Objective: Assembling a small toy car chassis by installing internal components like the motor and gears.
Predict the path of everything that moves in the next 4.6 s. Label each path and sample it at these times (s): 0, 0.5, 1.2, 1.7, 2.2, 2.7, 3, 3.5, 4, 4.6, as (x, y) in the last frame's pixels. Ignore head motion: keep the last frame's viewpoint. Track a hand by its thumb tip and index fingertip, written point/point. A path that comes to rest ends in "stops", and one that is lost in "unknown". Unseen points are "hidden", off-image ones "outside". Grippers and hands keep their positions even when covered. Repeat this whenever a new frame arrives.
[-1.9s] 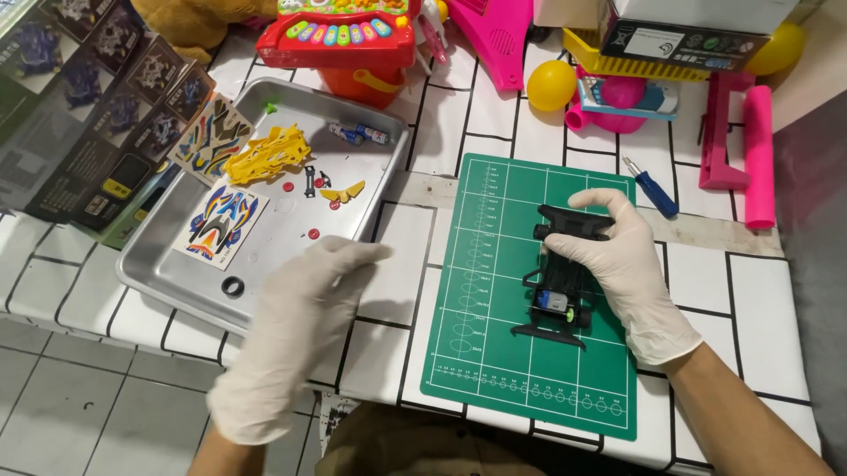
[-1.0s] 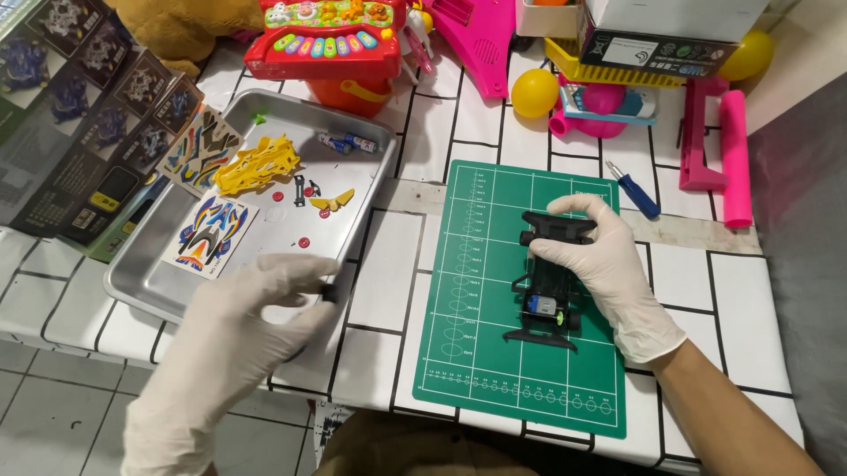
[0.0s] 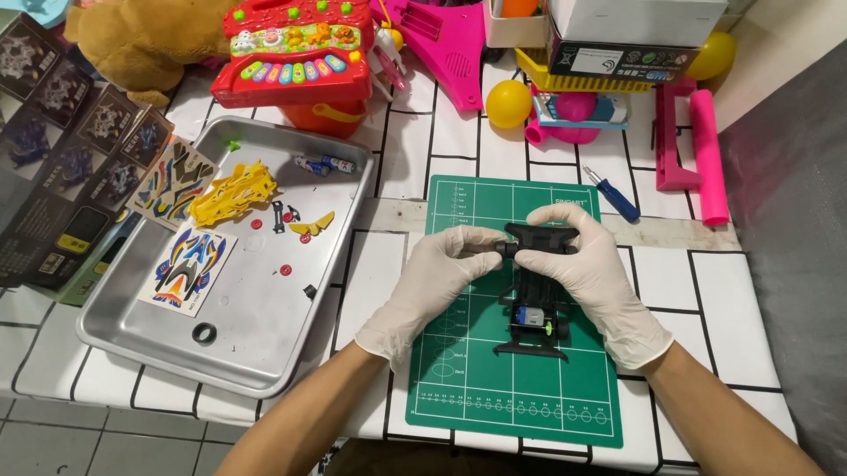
right hand: (509, 260)/(530, 217) (508, 263)/(527, 220) (501, 264)/(521, 224) stops

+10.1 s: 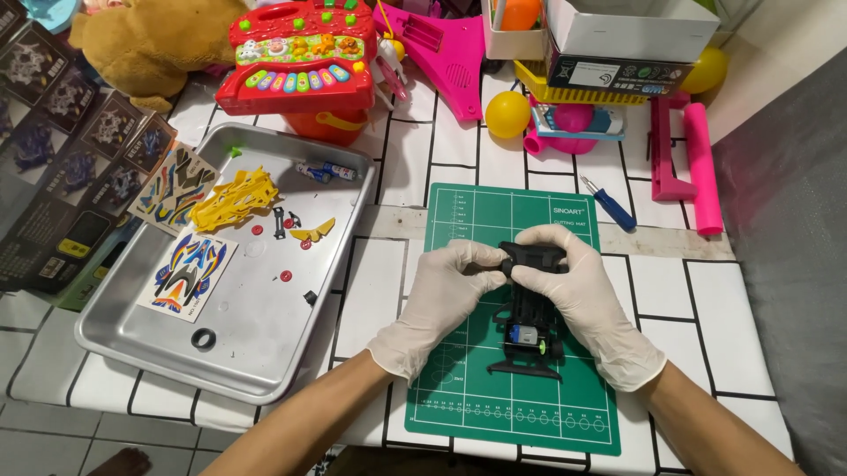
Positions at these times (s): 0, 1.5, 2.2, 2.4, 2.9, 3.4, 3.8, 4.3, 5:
black toy car chassis: (529, 308) (498, 254) (507, 250) (509, 251) (514, 246) (518, 250) (519, 247) (520, 247) (547, 223)
black rubber tire: (507, 266) hidden hidden hidden (483, 214) (486, 216) (490, 211) (491, 210) (522, 184)
small black wheel hub: (310, 297) (310, 297) (310, 297) (310, 297) (310, 297) hidden hidden hidden (488, 253)
left hand: (508, 281)/(502, 254) (478, 223)/(466, 214) (483, 219)/(469, 216) (485, 222)/(470, 217) (480, 257)/(457, 216) (305, 301)/(313, 274) (308, 306)/(321, 289) (354, 290)/(374, 270) (491, 259)/(502, 235)
right hand: (503, 275)/(517, 238) (503, 302)/(501, 239) (491, 300)/(496, 244) (495, 295)/(503, 241) (497, 288)/(505, 240) (502, 286)/(507, 240) (503, 281)/(508, 239) (504, 280)/(508, 239) (520, 256)/(529, 222)

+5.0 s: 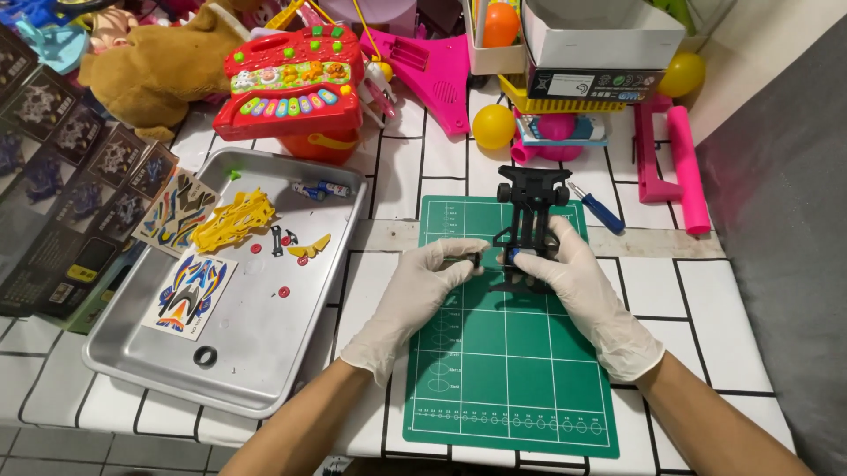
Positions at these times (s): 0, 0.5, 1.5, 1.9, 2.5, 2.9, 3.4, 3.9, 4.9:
black toy car chassis: (531, 229) (521, 236) (518, 239) stops
black rubber tire: (504, 193) (495, 201) (490, 204) stops
small black wheel hub: (475, 260) (476, 269) (479, 276) stops
left hand: (478, 266)/(488, 243) (477, 278)/(482, 255) (486, 288)/(487, 262) stops

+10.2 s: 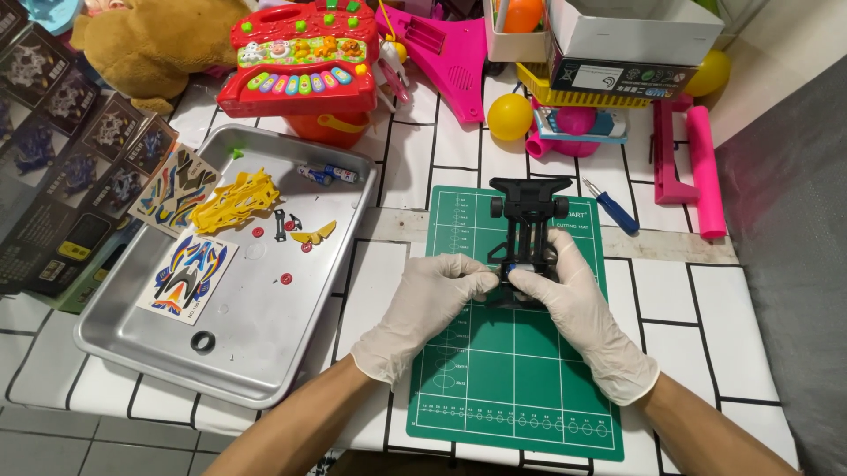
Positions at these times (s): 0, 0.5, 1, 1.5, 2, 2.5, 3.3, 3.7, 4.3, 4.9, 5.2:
black toy car chassis: (525, 243) (535, 236) (526, 242) (531, 240) (522, 237) (525, 237) (527, 236) (529, 234) (536, 232) (540, 224) (549, 216)
black rubber tire: (496, 208) (508, 199) (498, 205) (501, 204) (497, 197) (496, 199) (498, 198) (500, 199) (509, 196) (515, 187) (525, 180)
small black wheel hub: hidden (502, 270) (498, 281) (499, 273) (493, 265) (498, 268) (499, 270) (498, 275) (506, 272) (507, 263) (514, 253)
black rubber tire: (203, 341) (203, 341) (203, 341) (203, 341) (203, 341) (203, 341) (203, 341) (203, 341) (204, 339) (395, 277) (493, 244)
left hand: (500, 279)/(493, 277) (505, 283)/(501, 269) (503, 293)/(499, 268) (499, 288)/(494, 270) (499, 276)/(493, 255) (502, 284)/(495, 259) (499, 282)/(494, 257) (484, 285)/(478, 264) (215, 358)/(216, 342) (477, 266)/(484, 241) (498, 254)/(501, 227)
right hand: (507, 274)/(518, 241) (516, 267)/(526, 236) (512, 271)/(520, 240) (513, 272)/(524, 238) (533, 243)/(515, 224) (529, 252)/(521, 229) (515, 271)/(524, 230) (502, 277)/(523, 227) (511, 275)/(530, 228) (505, 275)/(533, 223) (510, 265)/(542, 213)

